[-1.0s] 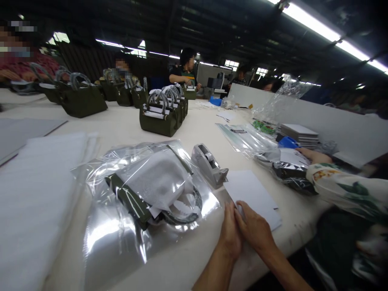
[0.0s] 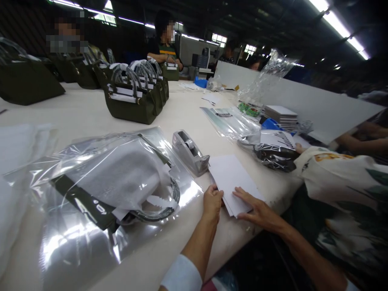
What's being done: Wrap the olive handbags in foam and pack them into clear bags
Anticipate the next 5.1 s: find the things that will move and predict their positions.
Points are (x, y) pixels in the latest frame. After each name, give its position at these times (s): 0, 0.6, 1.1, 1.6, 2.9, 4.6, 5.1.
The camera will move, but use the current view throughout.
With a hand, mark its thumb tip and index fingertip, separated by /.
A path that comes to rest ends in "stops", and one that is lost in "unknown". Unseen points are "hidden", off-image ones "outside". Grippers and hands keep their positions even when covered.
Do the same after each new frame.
clear plastic bag: (108, 198) (108, 198) (108, 198) (108, 198) (111, 196) (105, 207) (105, 207)
white cardboard sheet: (233, 183) (236, 189) (224, 201) (201, 239) (106, 172) (114, 173) (114, 173)
white cardboard sheet with brown back: hidden (232, 187) (232, 187) (232, 187) (232, 187) (234, 178) (251, 219)
left hand: (221, 186)/(222, 186) (219, 187)/(216, 184) (209, 228)/(213, 208) (76, 253)/(75, 234) (88, 234)/(93, 225) (188, 243)/(196, 235) (160, 225)/(180, 212)
right hand: (237, 212)/(233, 192) (258, 194)/(253, 185) unknown

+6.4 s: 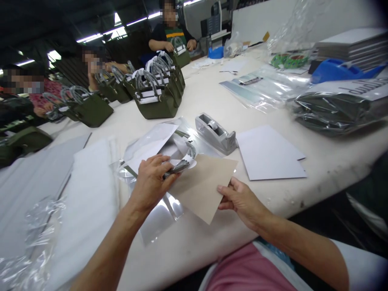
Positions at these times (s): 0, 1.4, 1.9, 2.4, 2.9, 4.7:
foam-wrapped olive handbag: (159, 156) (160, 163) (165, 162) (142, 148) (124, 136) (163, 205)
clear plastic bag: (161, 168) (158, 170) (165, 167) (136, 147) (97, 126) (105, 243)
white cardboard sheet: (152, 144) (143, 150) (148, 145) (145, 133) (124, 115) hidden
left hand: (178, 173)/(176, 172) (169, 183)/(170, 178) (148, 162)/(155, 158) (104, 120)/(110, 126) outside (94, 169)/(100, 190)

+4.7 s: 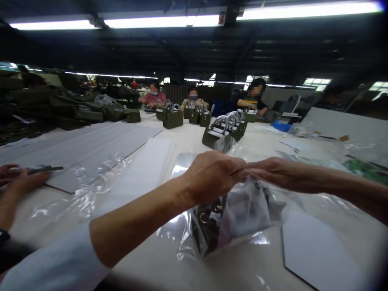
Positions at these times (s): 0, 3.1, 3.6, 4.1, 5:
olive handbag with wrapped handles: (217, 139) (217, 141) (218, 157) (218, 192) (198, 212)
white foam sheet: (138, 176) (138, 176) (149, 182) (169, 192) (175, 174)
right hand: (256, 181)/(239, 182) (218, 122)/(221, 122) unknown

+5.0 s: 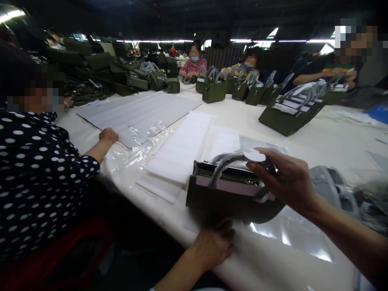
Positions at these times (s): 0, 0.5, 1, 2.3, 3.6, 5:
olive handbag with wrapped handles: (233, 194) (220, 194) stops
white foam sheet: (219, 152) (219, 152) (223, 153) (237, 138) hidden (236, 147)
left hand: (236, 251)/(234, 237) (231, 232)/(230, 219) unknown
right hand: (250, 168)/(250, 157) (271, 129)/(259, 130) (235, 123)/(233, 125) (251, 123)/(242, 127) unknown

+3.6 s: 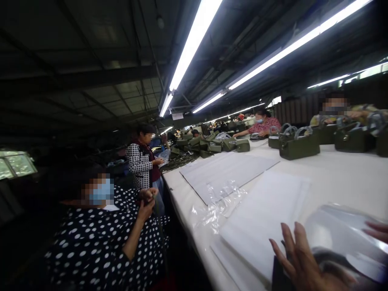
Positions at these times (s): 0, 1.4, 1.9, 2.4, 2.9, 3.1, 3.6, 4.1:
olive handbag with wrapped handles: (321, 276) outside outside hidden outside stops
white foam sheet: hidden (365, 246) outside outside outside outside outside outside

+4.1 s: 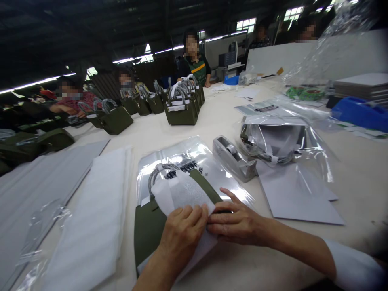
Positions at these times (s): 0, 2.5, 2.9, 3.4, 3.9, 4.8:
strip of clear tape: hidden (244, 153) (258, 167) (258, 178) (200, 203) (206, 219)
left hand: (203, 219)/(208, 207) (203, 235)/(204, 215) (203, 234)/(205, 216) (204, 237)/(205, 217) stops
right hand: (220, 240)/(211, 230) (278, 155)/(266, 154) (257, 167)/(267, 171) (256, 173)/(269, 177) (198, 209)/(211, 207) (206, 224)/(213, 209)

